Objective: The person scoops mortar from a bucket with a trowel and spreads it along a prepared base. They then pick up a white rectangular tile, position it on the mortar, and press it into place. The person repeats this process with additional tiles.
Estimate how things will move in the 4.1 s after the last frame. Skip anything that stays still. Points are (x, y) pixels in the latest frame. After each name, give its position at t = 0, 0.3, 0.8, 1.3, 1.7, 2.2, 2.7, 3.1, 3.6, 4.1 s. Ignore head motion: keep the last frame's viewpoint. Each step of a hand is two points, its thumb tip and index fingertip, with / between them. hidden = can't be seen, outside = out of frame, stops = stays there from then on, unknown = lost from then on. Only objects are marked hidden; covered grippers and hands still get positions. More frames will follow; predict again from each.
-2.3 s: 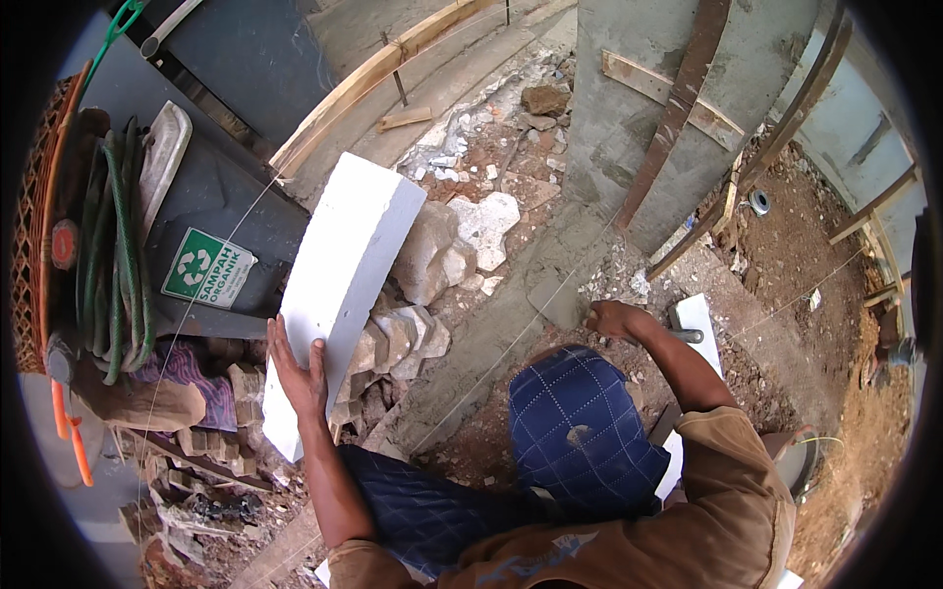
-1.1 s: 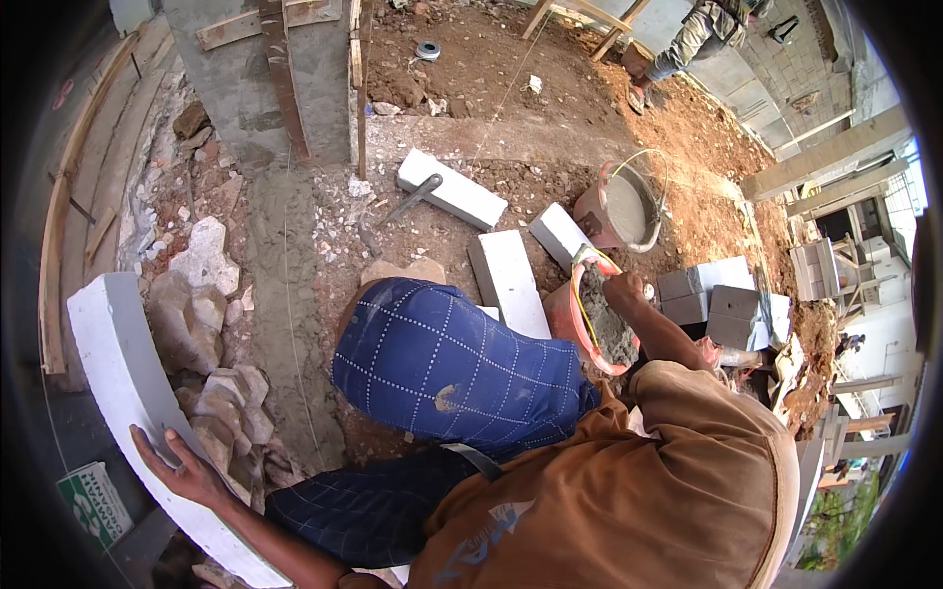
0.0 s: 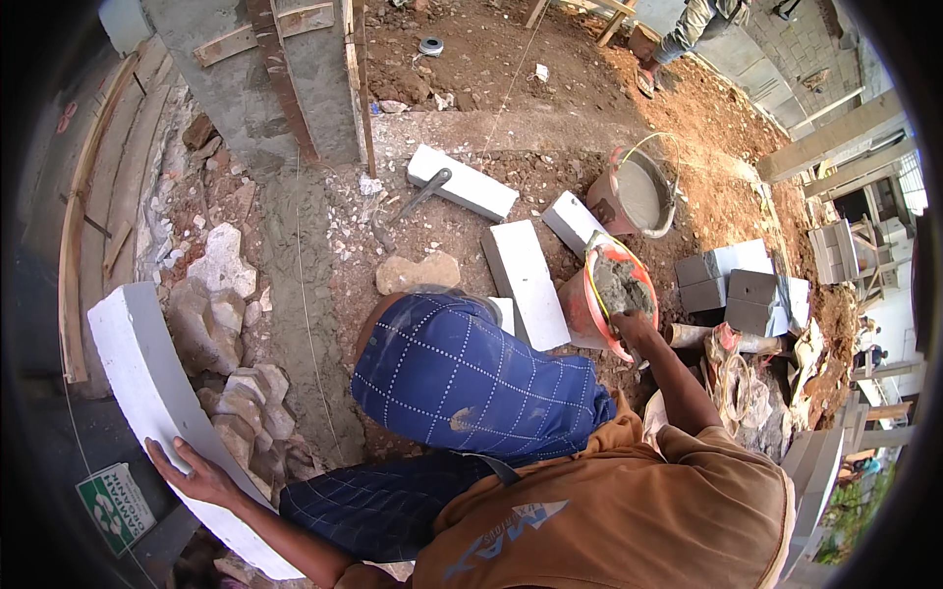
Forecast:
metal mortar trowel: (620, 287) (628, 283) (607, 261) (601, 275) (619, 270) (591, 209) (255, 220) (281, 250) (306, 293) (311, 224)
left hand: (170, 444)/(147, 441) (174, 429)/(150, 426) outside (196, 579)/(175, 572) (192, 512)/(157, 501) (226, 459)/(169, 454) (227, 461)/(170, 456) (233, 476)/(175, 469) (231, 481)/(175, 478) unknown
right hand: (614, 318)/(615, 325) (641, 309)/(637, 319) (621, 292)/(619, 307) (603, 299)/(596, 308) (625, 296)/(619, 309) (619, 244)/(614, 259) (301, 221)/(310, 206) (333, 240)/(329, 228) (349, 286)/(345, 271) (328, 230)/(345, 228)

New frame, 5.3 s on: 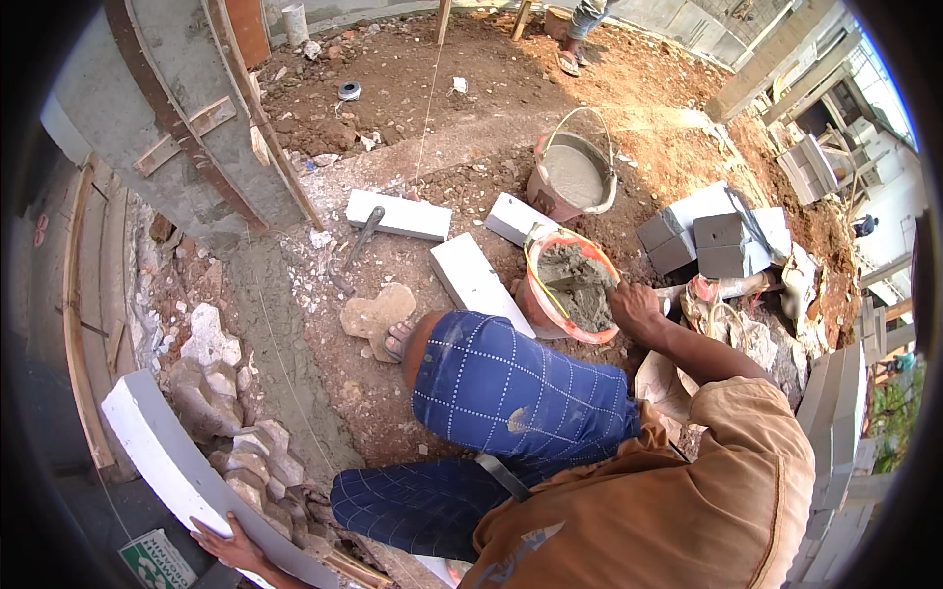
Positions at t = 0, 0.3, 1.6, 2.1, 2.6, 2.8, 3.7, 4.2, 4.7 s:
metal mortar trowel: (586, 287) (573, 284) (284, 357) (324, 303) (580, 286) (573, 283) (324, 340) (309, 440) (609, 239)
right hand: (617, 303)/(617, 297) (581, 319)/(593, 316) (328, 318)/(308, 315) (394, 280)/(382, 265) (597, 322)/(604, 314) (586, 325)/(589, 323) (375, 321)/(378, 314) (325, 407)/(308, 402) (636, 250)/(644, 249)

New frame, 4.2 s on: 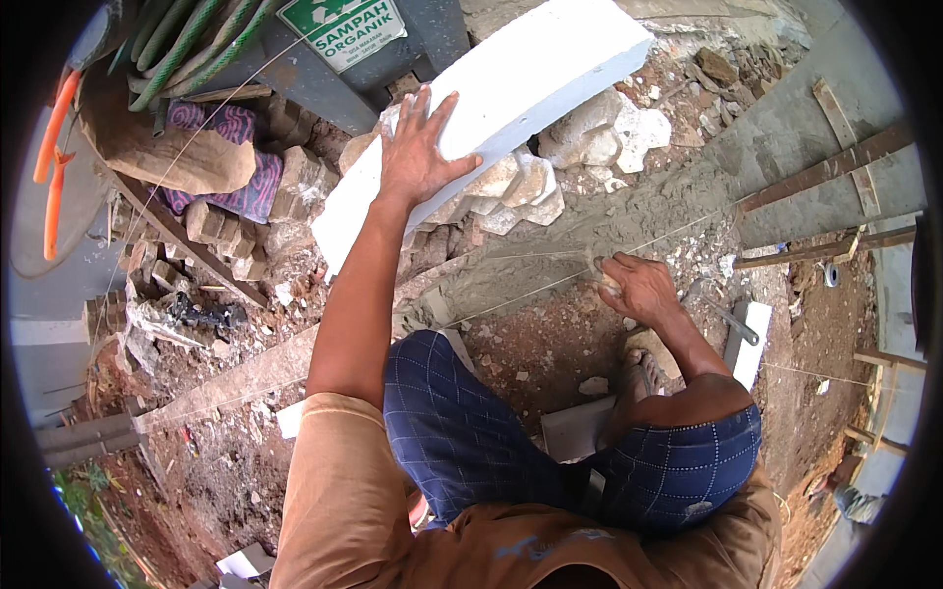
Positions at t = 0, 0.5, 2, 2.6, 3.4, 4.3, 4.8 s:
metal mortar trowel: (557, 264) (705, 546) (551, 243) (575, 339) (588, 256) (726, 313) (677, 337)
left hand: (476, 166)/(451, 95) (431, 138)/(421, 89) (338, 223)/(286, 195) (318, 273)/(274, 247) (382, 248)/(342, 211) (374, 212)/(345, 180) (399, 196)/(369, 166)
right hand: (602, 292)/(605, 269) (693, 570)/(689, 574) (611, 289)/(608, 260) (599, 336)/(597, 336) (598, 278)/(595, 297) (712, 371)/(729, 362) (656, 382)/(666, 375)

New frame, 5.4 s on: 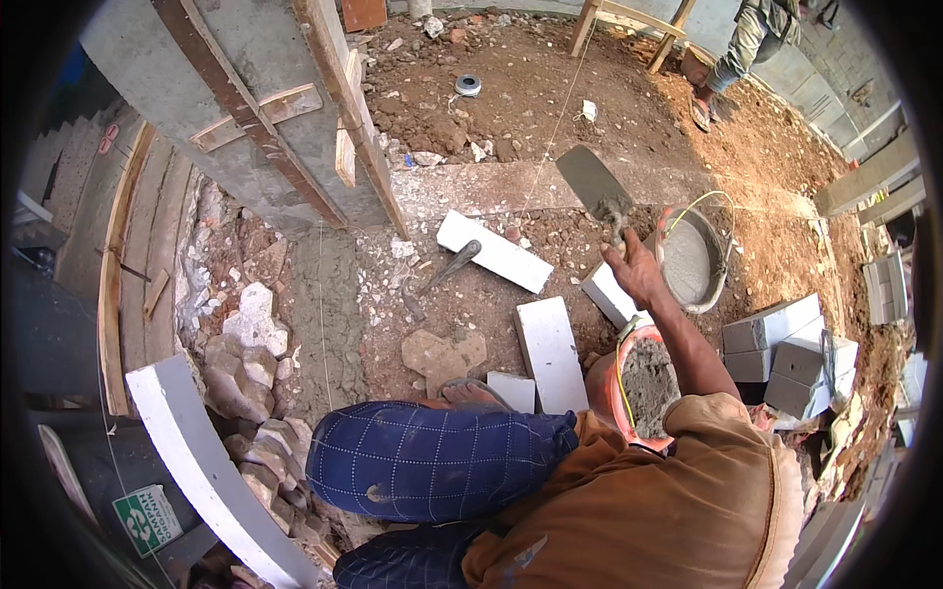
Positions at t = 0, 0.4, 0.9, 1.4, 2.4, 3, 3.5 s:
metal mortar trowel: (598, 188) (713, 267) (690, 266) (578, 244) (169, 356) (180, 340) (367, 299)
left hand: (253, 568)/(246, 583) (251, 564)/(242, 580) (253, 571)/(240, 586) (233, 452)/(173, 440) (240, 481)/(177, 458) (240, 476)/(181, 456) (216, 490)/(222, 450)
right hand: (604, 247)/(620, 234) (719, 294)/(725, 299) (710, 292)/(704, 306) (628, 255)/(626, 262) (178, 350)/(196, 342) (200, 354)/(210, 332) (435, 331)/(430, 327)

